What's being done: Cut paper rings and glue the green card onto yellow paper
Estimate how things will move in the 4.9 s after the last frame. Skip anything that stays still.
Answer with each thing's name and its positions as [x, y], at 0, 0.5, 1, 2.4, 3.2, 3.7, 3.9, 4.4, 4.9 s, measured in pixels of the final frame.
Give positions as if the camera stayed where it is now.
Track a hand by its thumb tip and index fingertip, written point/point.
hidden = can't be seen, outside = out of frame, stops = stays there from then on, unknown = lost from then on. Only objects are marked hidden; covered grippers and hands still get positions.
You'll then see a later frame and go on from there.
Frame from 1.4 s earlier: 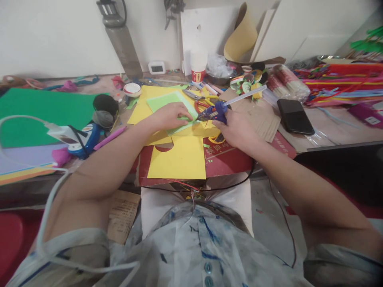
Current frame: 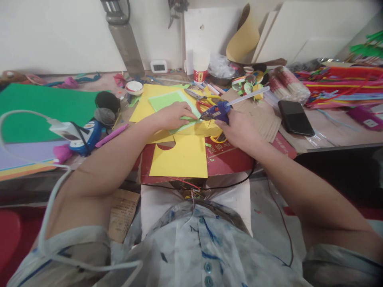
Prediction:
blue hot glue gun: [218, 112] [219, 112] [230, 108] [252, 115] stops
light green layered card: [174, 110] [174, 110] [174, 109] [174, 111] [176, 113] [173, 112] [175, 112] [174, 113] [176, 118]
left hand: [189, 122]/[196, 121] [189, 122]/[197, 121] [189, 122]/[198, 122] [187, 123]/[186, 111] [156, 91]/[155, 84] [142, 74]/[143, 68] [143, 74]/[145, 69] [141, 72]/[144, 69] [156, 87]/[160, 88]
right hand: [217, 121]/[218, 118] [218, 121]/[219, 120] [223, 116]/[224, 116] [194, 130]/[190, 111] [163, 117]/[165, 106] [150, 121]/[154, 104] [149, 128]/[152, 113] [151, 122]/[155, 110] [164, 112]/[170, 102]

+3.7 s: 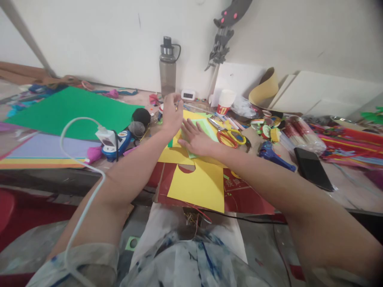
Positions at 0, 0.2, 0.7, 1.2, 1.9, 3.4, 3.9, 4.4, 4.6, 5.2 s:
light green layered card: [197, 136] [199, 136] [197, 137] [197, 141] [199, 141] [200, 129] [211, 111] [203, 104] [202, 105] [200, 96]
left hand: [180, 101]/[182, 96] [182, 100]/[183, 97] [180, 99]/[183, 97] [187, 112]/[189, 113] [200, 135]/[193, 123] unknown
right hand: [177, 140]/[181, 124] [173, 145]/[177, 131] [176, 140]/[180, 129] [190, 134]/[194, 125] [200, 128]/[203, 116] [198, 136]/[200, 119] [214, 122]/[217, 118] [210, 129]/[214, 122] [210, 129]/[213, 121] [217, 122]/[220, 116]

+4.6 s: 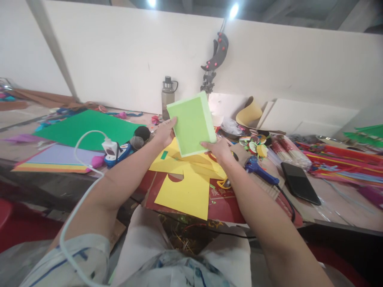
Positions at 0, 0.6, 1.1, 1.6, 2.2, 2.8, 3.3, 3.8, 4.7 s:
light green layered card: [192, 124] [190, 117] [200, 120] [201, 127] [199, 125] [194, 129] [191, 128] [194, 133] [200, 122]
left hand: [177, 115]/[181, 117] [169, 113]/[172, 112] [173, 118]/[174, 118] [181, 138]/[182, 135] [183, 131]/[183, 129] [179, 124]/[179, 126] [178, 126]/[179, 125] [178, 124]/[180, 127] [183, 126]/[186, 126]
right hand: [199, 144]/[202, 137] [202, 137]/[207, 133] [210, 135]/[212, 134] [217, 132]/[216, 131] [207, 137]/[211, 132] [203, 138]/[205, 137] [204, 138]/[206, 135] [209, 135]/[210, 133] [213, 131]/[214, 130]

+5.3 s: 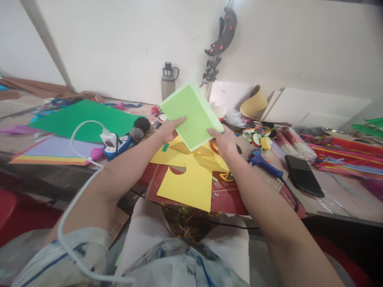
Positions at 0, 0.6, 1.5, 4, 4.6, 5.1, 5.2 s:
light green layered card: [191, 116] [193, 113] [193, 117] [186, 127] [187, 177] stops
yellow paper with round cutout: [188, 184] [188, 184] [188, 184] [188, 151] [205, 122] [213, 114] [212, 113]
left hand: [185, 115]/[185, 113] [190, 122]/[190, 116] [188, 118]/[190, 117] [174, 121]/[174, 119] [186, 135]/[180, 138] [194, 145]/[190, 141] [194, 149]/[193, 146]
right hand: [207, 129]/[211, 125] [207, 130]/[211, 128] [202, 132]/[206, 128] [206, 160]/[203, 168] [224, 125]/[220, 120] [218, 129]/[219, 122] [216, 130]/[216, 123]

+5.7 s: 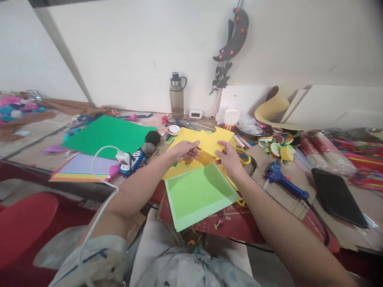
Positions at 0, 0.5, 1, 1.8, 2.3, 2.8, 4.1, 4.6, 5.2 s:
yellow paper with round cutout: [211, 143] [194, 147] stops
cut paper cup bottom: [174, 129] [174, 129] [178, 124] [211, 144] [210, 146] [211, 149] [213, 146] [185, 132] hidden
white paper cup ring: hidden hidden hidden [205, 141] [202, 141] [200, 140] hidden [171, 119] [182, 126]
left hand: [201, 141]/[199, 151] [179, 133]/[171, 122] [179, 130]/[175, 117] [210, 152]/[211, 139] [206, 146]/[207, 136] [203, 149]/[205, 138] unknown
right hand: [216, 150]/[217, 143] [207, 158]/[205, 151] [208, 157]/[208, 150] [210, 146]/[209, 146] [209, 147]/[214, 149] [211, 152]/[214, 144] [211, 149]/[213, 142] [183, 134]/[187, 134] [195, 125]/[193, 128]

